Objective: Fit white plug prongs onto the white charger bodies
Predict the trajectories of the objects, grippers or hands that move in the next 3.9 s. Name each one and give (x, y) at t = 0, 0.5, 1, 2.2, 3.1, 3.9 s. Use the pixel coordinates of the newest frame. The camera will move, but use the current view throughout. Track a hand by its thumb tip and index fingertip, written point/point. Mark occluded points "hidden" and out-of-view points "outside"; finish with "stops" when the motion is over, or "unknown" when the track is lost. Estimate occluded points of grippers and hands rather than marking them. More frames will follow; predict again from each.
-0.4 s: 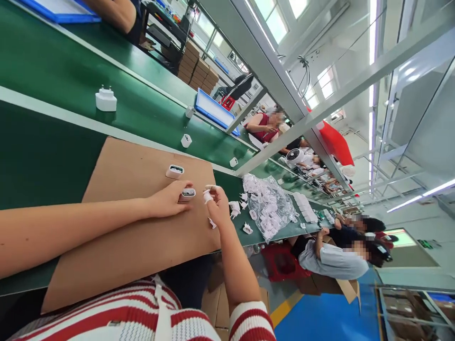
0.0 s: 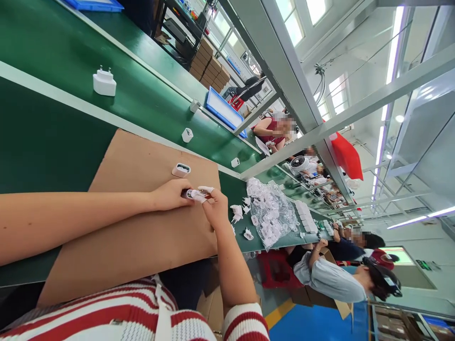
white charger body: (191, 194) (189, 194) (198, 199) (229, 240) (216, 219) (196, 211)
white charger body: (187, 135) (187, 135) (187, 135) (187, 135) (187, 135) (187, 125)
white charger body: (235, 162) (235, 162) (235, 162) (235, 162) (235, 162) (190, 133)
white plug prong cap: (200, 195) (196, 194) (194, 190) (231, 211) (212, 198) (194, 199)
left hand: (196, 202)/(191, 198) (195, 203)/(187, 200) (196, 204)/(190, 201) (202, 248)/(230, 218) (202, 155)/(194, 145) (201, 134)/(190, 124)
right hand: (200, 196)/(197, 187) (200, 197)/(193, 195) (196, 202)/(207, 183) (213, 245)/(235, 220) (203, 219)/(212, 197) (184, 217)/(192, 196)

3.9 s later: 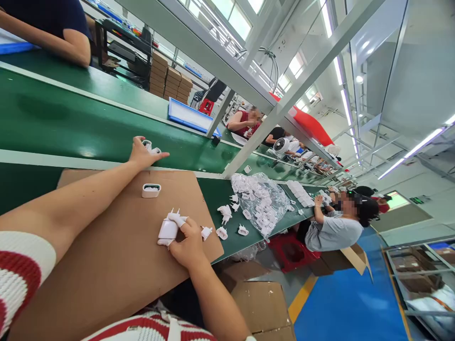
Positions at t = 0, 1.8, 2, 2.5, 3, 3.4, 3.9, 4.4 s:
white charger body: (168, 232) (164, 254) (162, 253) (165, 213) (144, 147) (137, 149) stops
white charger body: (146, 146) (115, 209) stops
white charger body: (156, 152) (128, 222) stops
white charger body: hidden (198, 168) (198, 168) (198, 168) (198, 168) (198, 168) (186, 160) (187, 196)
white plug prong cap: (174, 217) (174, 252) (172, 254) (176, 206) (143, 140) (139, 142) (133, 144) (133, 144)
white plug prong cap: (206, 232) (206, 232) (206, 232) (206, 232) (182, 196) (184, 216) (181, 207) (195, 196)
left hand: (164, 150)/(151, 143) (164, 253)/(168, 254) (160, 254)/(166, 256) (168, 214)/(176, 200) (154, 143)/(140, 146) (169, 148)/(156, 128) (184, 165)/(185, 157) (188, 201)/(185, 198)
right hand: (167, 239)/(169, 216) (182, 250)/(178, 241) (182, 249)/(176, 241) (196, 242)/(208, 217) (183, 200)/(182, 187) (191, 197)/(188, 192) (180, 208)/(179, 198) (195, 195)/(197, 189)

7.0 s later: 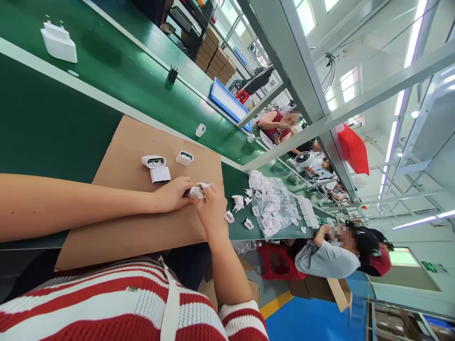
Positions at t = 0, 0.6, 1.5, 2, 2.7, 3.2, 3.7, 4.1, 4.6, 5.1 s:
white charger body: (194, 192) (204, 206) (214, 217) (202, 162) (169, 120) (135, 75) (135, 75) (135, 75) hidden hidden
white charger body: (200, 130) (200, 130) (200, 130) (200, 130) (200, 130) (212, 154) (203, 196) (201, 192) (214, 191) (178, 148)
white plug prong cap: (200, 190) (206, 192) (225, 219) (214, 159) (181, 118) (139, 66) (139, 66) (139, 66) hidden hidden
white plug prong cap: (229, 217) (229, 217) hidden hidden (225, 214) (225, 205) (215, 197) (208, 190) (217, 187) (180, 143)
left hand: (197, 199)/(191, 199) (203, 210)/(204, 205) (204, 228)/(195, 228) (200, 163)/(207, 159) (159, 99)/(132, 71) (203, 158)/(201, 146) (199, 206)/(197, 200) (200, 205)/(194, 204) (202, 190)/(199, 186) unknown
right hand: (202, 195)/(197, 189) (195, 211)/(203, 191) (212, 222)/(215, 214) (215, 219)/(233, 205) (219, 211)/(222, 205) (216, 205)/(219, 195) (211, 200)/(211, 193) (204, 203)/(196, 193) (215, 201)/(231, 189) (234, 202)/(239, 196)

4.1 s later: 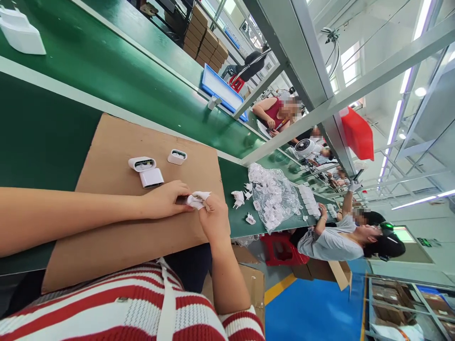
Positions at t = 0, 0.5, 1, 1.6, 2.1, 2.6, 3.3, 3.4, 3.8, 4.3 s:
white charger body: (177, 156) (177, 156) (177, 156) (188, 165) (200, 202) (198, 201) stops
white charger body: (193, 201) (211, 205) (150, 150) (54, 64) stops
white plug prong cap: (200, 199) (210, 198) (155, 148) (48, 49) (48, 49) (48, 49) (48, 49) (48, 49) (48, 49) hidden
white plug prong cap: (238, 199) (238, 199) (236, 199) (226, 202) (219, 206) (205, 201) (205, 195) (206, 194) (201, 198) (201, 195)
left hand: (197, 207)/(191, 206) (198, 192)/(194, 187) unknown
right hand: (202, 205)/(191, 195) (213, 201)/(229, 187) (234, 200)/(238, 192) (220, 198)/(230, 189) (215, 201)/(216, 195) (214, 204)/(203, 196) (206, 195)/(205, 192) (208, 194)/(208, 192) (208, 202)/(203, 194) (211, 205)/(199, 195)

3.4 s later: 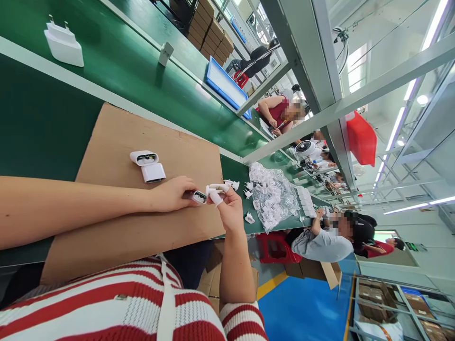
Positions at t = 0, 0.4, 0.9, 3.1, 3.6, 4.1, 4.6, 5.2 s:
white charger body: (199, 197) (198, 197) (199, 196) (121, 77) stops
white charger body: (144, 158) (144, 158) (144, 158) hidden (195, 196) (189, 196) (192, 195) (193, 203)
white plug prong cap: (211, 192) (205, 196) (206, 194) (120, 62) stops
white plug prong cap: (228, 183) (228, 183) (228, 183) (222, 191) (210, 196) (197, 193) (199, 193) (201, 200)
right hand: (210, 192)/(210, 190) (209, 199)/(204, 191) (212, 202)/(200, 192) (220, 187)/(220, 183) (209, 195)/(213, 185) (205, 198)/(193, 188) (204, 198)/(189, 191) (203, 201)/(192, 193)

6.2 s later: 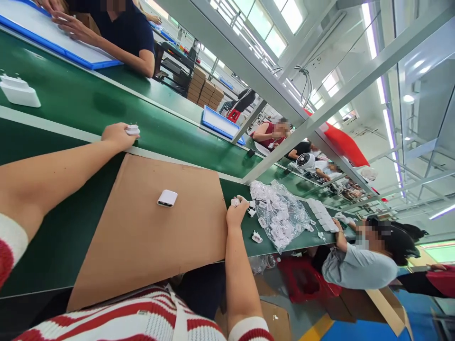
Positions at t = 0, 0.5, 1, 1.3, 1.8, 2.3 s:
white charger body: (168, 198) (174, 200) (193, 195) stops
white plug prong cap: (133, 127) (124, 123) stops
white plug prong cap: (235, 202) (227, 197) (219, 200) (204, 196) (203, 198) (198, 196)
left hand: (154, 132)/(136, 139) (181, 206)/(185, 203) (200, 201)/(200, 190) (194, 205)/(194, 200) (196, 211)/(195, 192) (195, 203)/(189, 201)
right hand: (235, 201)/(236, 196) (226, 195)/(223, 193) (217, 199)/(215, 197) (202, 196)/(202, 191) (201, 195)/(201, 195) (200, 200)/(193, 193)

